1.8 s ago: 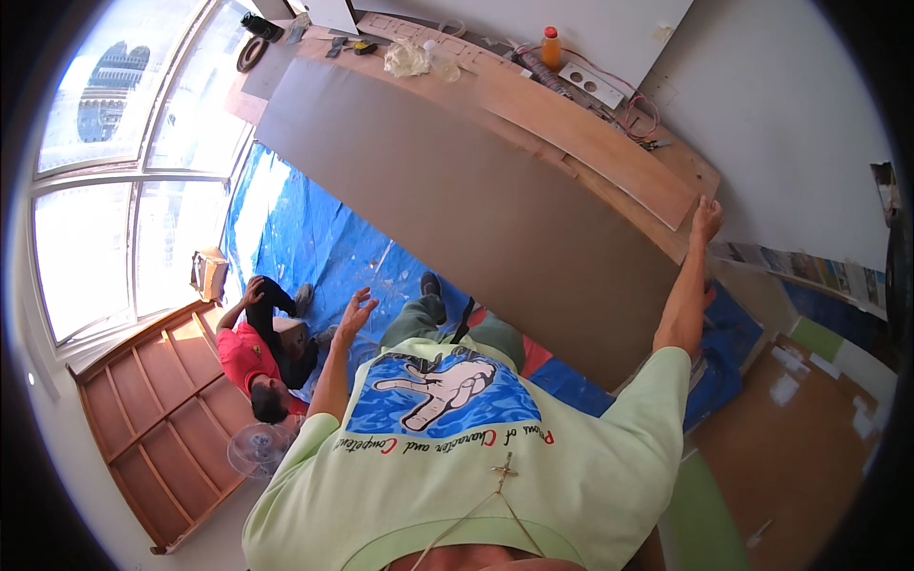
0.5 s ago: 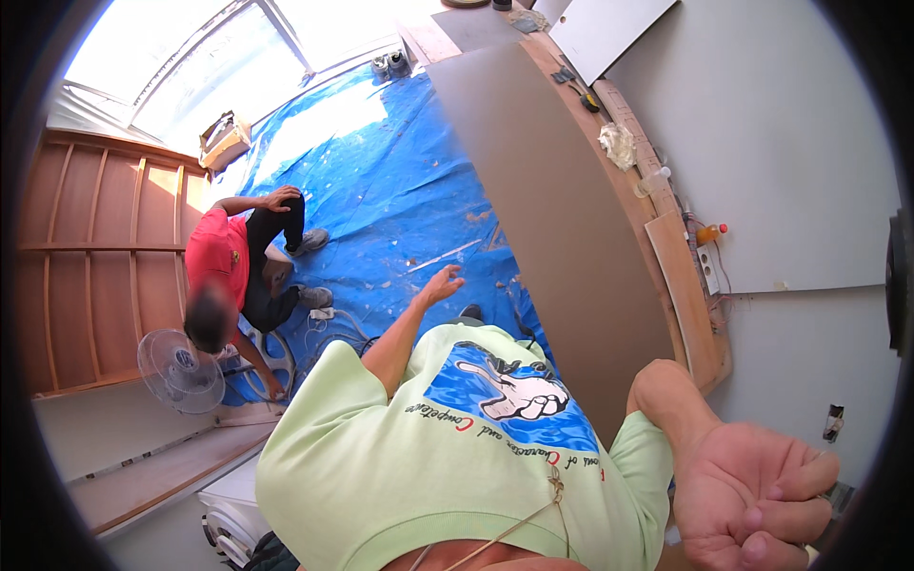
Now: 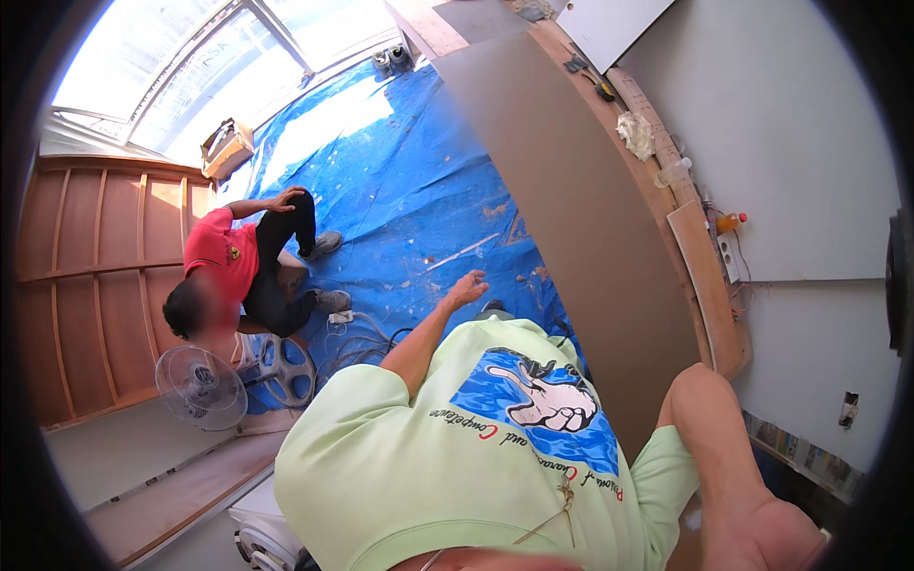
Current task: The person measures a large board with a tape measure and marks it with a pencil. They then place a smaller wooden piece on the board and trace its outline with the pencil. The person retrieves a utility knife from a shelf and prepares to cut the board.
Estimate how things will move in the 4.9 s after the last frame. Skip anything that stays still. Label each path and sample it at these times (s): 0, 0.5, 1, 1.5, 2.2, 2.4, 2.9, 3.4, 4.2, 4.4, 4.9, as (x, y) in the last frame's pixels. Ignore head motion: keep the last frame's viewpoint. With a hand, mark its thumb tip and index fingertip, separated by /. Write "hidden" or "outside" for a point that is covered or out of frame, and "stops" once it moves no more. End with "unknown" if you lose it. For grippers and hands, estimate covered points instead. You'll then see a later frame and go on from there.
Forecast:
left hand: (486, 286)/(481, 275) (498, 291)/(497, 280) (504, 292)/(507, 283) (527, 340)/(528, 326) (523, 348)/(522, 332) (487, 307)/(484, 291) (408, 337)/(398, 334) (404, 404)/(393, 408) (396, 433)/(401, 440) (342, 475)/(341, 483) (331, 526)/(329, 530)

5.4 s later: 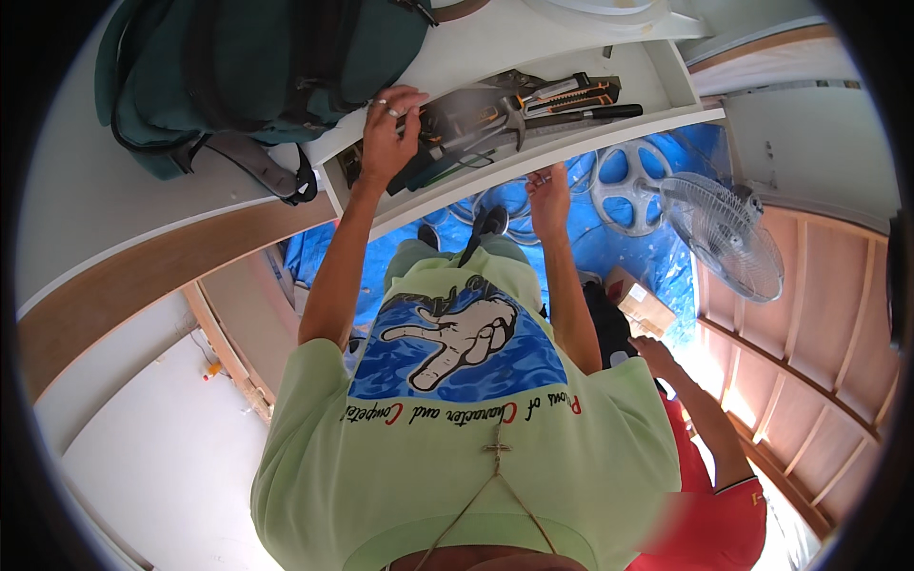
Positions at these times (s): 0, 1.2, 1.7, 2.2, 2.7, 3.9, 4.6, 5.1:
yellow-handled tin snips: (478, 107) (532, 97) (562, 134) (421, 251) (222, 294) (175, 172) (161, 128) (170, 136)
white tool drawer: (514, 143) (524, 140) (479, 124) (474, 112) (474, 112) hidden hidden hidden
left hand: (416, 111)/(424, 100) (517, 116)/(515, 100) (528, 173)/(524, 145) (402, 281)/(399, 262) (222, 317)/(230, 312) (165, 191)/(163, 192) (142, 131)/(139, 132) (144, 168)/(144, 175)
right hand: (560, 163)/(544, 161) (563, 177)/(549, 176) (543, 122)/(529, 124) (435, 207)/(429, 202) (254, 310)/(249, 303) (181, 185)/(188, 186) (164, 131)/(171, 130) (175, 127)/(178, 125)

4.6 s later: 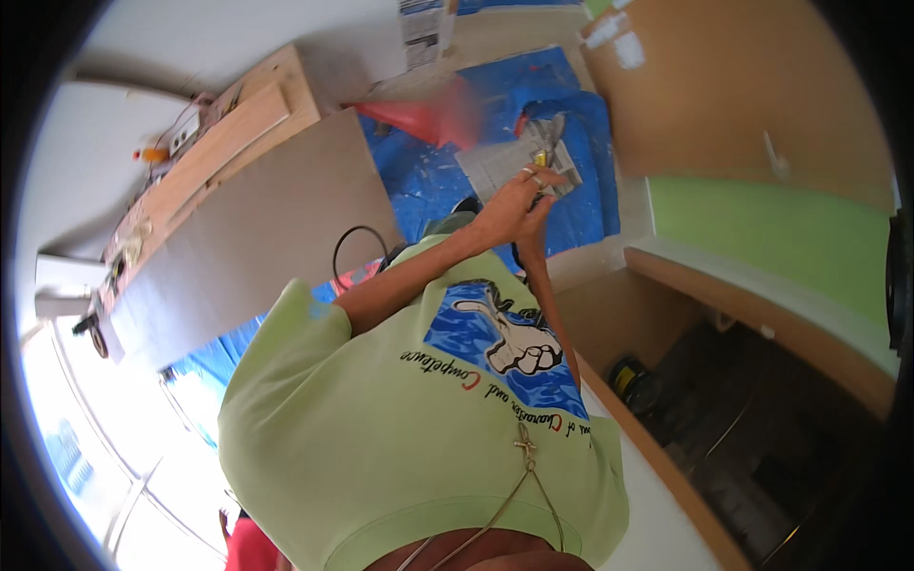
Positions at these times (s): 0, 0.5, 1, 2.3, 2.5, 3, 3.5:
yellow-handled tin snips: (543, 160) (524, 127) (424, 97) (402, 88) (404, 91) (405, 105) (402, 104)
left hand: (551, 198)/(561, 174) (475, 126)/(463, 110) (398, 117)/(388, 115) (365, 152)/(370, 154) (363, 150)/(368, 153) (362, 148)/(365, 151) (360, 143)/(363, 146)
right hand: (524, 194)/(522, 188) (529, 160)/(532, 157) (443, 119)/(442, 113) (430, 77)/(428, 76) (430, 79)/(429, 79) (433, 98)/(433, 94) (430, 100)/(431, 97)

